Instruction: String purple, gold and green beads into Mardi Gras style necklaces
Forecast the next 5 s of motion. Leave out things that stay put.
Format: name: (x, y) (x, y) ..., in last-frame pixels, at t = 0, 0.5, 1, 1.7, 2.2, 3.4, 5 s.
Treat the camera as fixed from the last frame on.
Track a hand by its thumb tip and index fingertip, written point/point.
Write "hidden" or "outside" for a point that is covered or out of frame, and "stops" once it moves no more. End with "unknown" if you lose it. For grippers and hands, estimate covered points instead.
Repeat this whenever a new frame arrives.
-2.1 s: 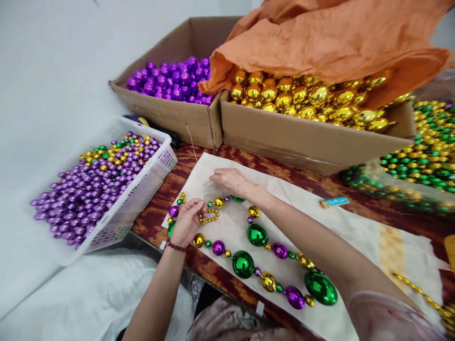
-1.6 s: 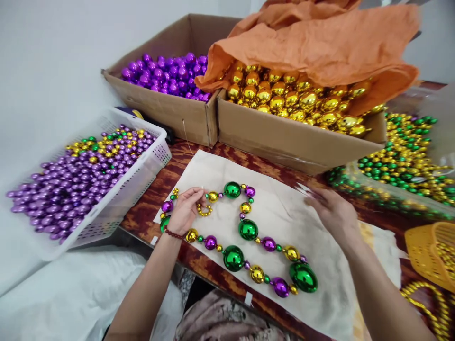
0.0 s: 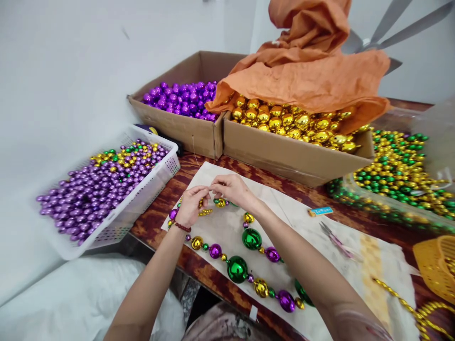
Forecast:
left hand: (210, 189)/(209, 191) (218, 196)/(216, 197) (214, 193)/(211, 196) (215, 196)/(215, 198) (213, 191)/(213, 192) (218, 201)/(217, 204) (200, 177)/(203, 173)
right hand: (211, 187)/(212, 192) (206, 183)/(205, 187) (213, 192)/(212, 196) (214, 201)/(212, 202) (215, 195)/(215, 198) (222, 201)/(216, 203) (228, 183)/(229, 188)

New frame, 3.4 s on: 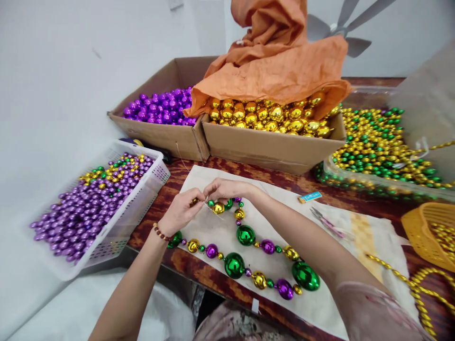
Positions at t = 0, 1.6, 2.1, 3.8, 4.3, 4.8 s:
left hand: (206, 202)/(205, 205) (187, 182)/(189, 177) (197, 189)/(195, 196) unknown
right hand: (211, 202)/(206, 204) (214, 183)/(216, 188) (217, 185)/(218, 190) unknown

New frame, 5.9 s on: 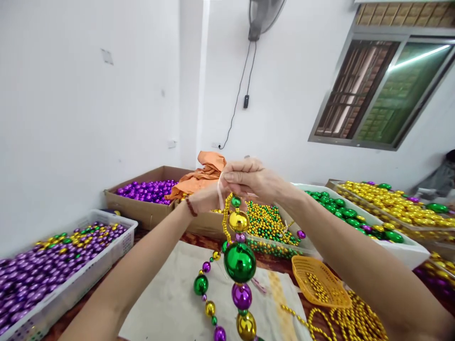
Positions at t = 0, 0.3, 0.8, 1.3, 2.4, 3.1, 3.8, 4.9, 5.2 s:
purple, gold and green bead necklace: (235, 270) (249, 268) (240, 254) (238, 240) (217, 240) (213, 278) (200, 286) (201, 289) (202, 290)
left hand: (235, 182)/(235, 182) (248, 187)/(269, 208) (274, 175)/(266, 169) (280, 138)/(276, 129) (243, 149)/(232, 145) (228, 237)/(222, 238) (221, 249)/(214, 250) (216, 262)/(212, 264) (215, 277)/(214, 279)
right hand: (222, 176)/(228, 188) (235, 172)/(247, 185) (245, 154)/(252, 159) (249, 106)/(259, 112) (221, 135)/(227, 141) (217, 223)/(219, 230) (216, 273)/(208, 279) (220, 262)/(218, 269) (211, 264)/(212, 273)

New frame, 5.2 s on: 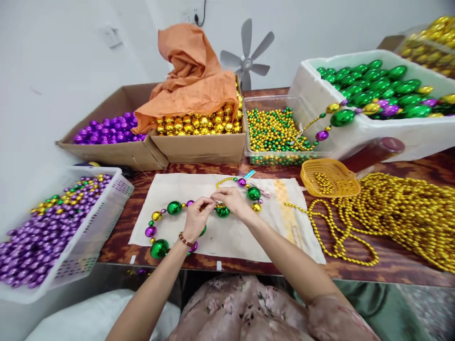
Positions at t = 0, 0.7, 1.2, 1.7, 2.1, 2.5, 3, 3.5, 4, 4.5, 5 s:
left hand: (215, 204)/(214, 205) (213, 201)/(210, 201) (217, 199)/(212, 199) (213, 199)/(207, 199) (211, 198)/(205, 198) (208, 195)/(205, 196) (205, 192)/(201, 194) (206, 191)/(200, 192) (210, 194)/(205, 191) (206, 194)/(201, 195) (202, 194)/(197, 196)
right hand: (209, 193)/(213, 200) (219, 195)/(219, 199) (211, 186)/(210, 191) (218, 201)/(218, 204) (213, 198)/(210, 198) (207, 195)/(207, 198) (225, 192)/(225, 193) (223, 195)/(224, 196) (220, 181)/(220, 182) (205, 179)/(203, 182) (208, 201)/(204, 205)

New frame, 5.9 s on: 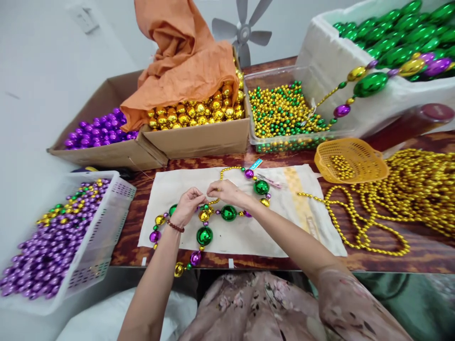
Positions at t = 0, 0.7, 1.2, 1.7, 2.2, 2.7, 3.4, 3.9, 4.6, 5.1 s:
pink-handled thread snips: (269, 181) (269, 181) (269, 181) (269, 181) (269, 181) (275, 175) (213, 198) (211, 198) (212, 198) (212, 195)
right hand: (211, 195)/(207, 197) (208, 198)/(206, 199) (223, 192)/(223, 192) (219, 201)/(220, 202) (233, 175)/(230, 176) (278, 177)/(280, 180) (218, 199)/(215, 200) (218, 200)/(216, 203) (218, 199)/(214, 201) (222, 194)/(220, 194)

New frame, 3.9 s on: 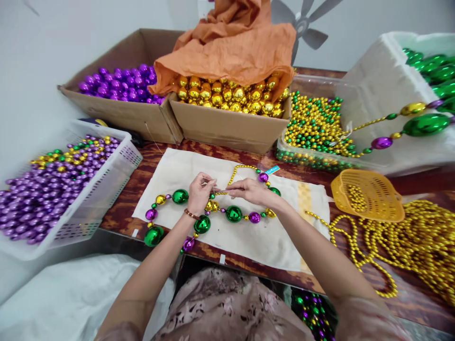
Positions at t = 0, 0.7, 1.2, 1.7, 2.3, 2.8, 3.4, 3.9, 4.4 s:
purple, gold and green bead necklace: (211, 207) (212, 207) (211, 208) (219, 213) (219, 213) (220, 212) (216, 205) (214, 191) (217, 186)
pink-handled thread snips: (223, 190) (225, 190) (225, 187) hidden hidden hidden (309, 195) stops
blue lighter: (272, 170) (272, 170) (272, 170) (272, 170) (271, 170) (274, 164) (240, 186) (220, 152) (220, 142)
left hand: (218, 180)/(210, 181) (221, 180)/(214, 181) (218, 178)/(211, 179) (89, 241)/(84, 249) (160, 232)/(159, 230) (224, 222)/(220, 208) (219, 197)/(218, 188) (204, 156)/(206, 151) (202, 150)/(206, 146)

